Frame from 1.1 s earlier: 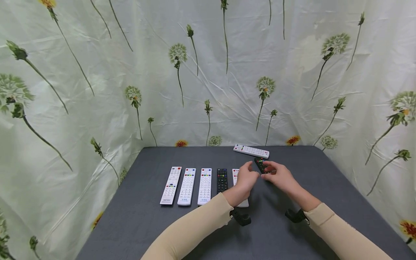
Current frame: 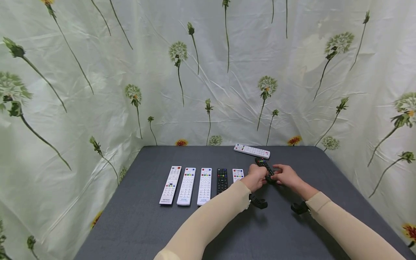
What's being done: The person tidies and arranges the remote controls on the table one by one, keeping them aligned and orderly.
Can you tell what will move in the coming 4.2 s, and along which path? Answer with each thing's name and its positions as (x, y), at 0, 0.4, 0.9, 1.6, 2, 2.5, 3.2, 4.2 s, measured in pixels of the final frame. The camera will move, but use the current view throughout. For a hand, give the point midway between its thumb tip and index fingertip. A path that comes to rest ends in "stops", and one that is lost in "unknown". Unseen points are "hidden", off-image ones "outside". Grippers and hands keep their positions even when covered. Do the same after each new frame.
black remote control: (266, 170) (266, 169) (266, 167) (263, 170) (259, 175) (257, 182) (257, 186) (257, 187)
left hand: (265, 173) (264, 176) (264, 174) (260, 177) (256, 183) (258, 191) (259, 189) (250, 167)
right hand: (273, 173) (272, 176) (270, 173) (266, 175) (262, 180) (261, 188) (260, 191) (266, 173)

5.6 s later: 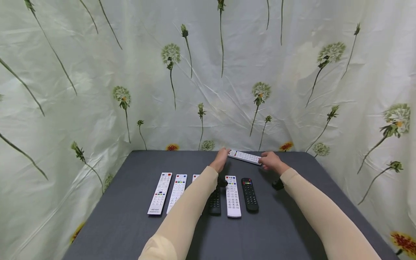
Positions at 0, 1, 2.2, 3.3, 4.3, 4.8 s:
white remote control: (245, 157) (246, 160) (248, 160) (261, 179) (268, 191) (268, 192)
left hand: (226, 148) (227, 149) (233, 153) (250, 169) (259, 173) (257, 176)
right hand: (260, 159) (259, 164) (255, 169) (266, 187) (273, 199) (273, 199)

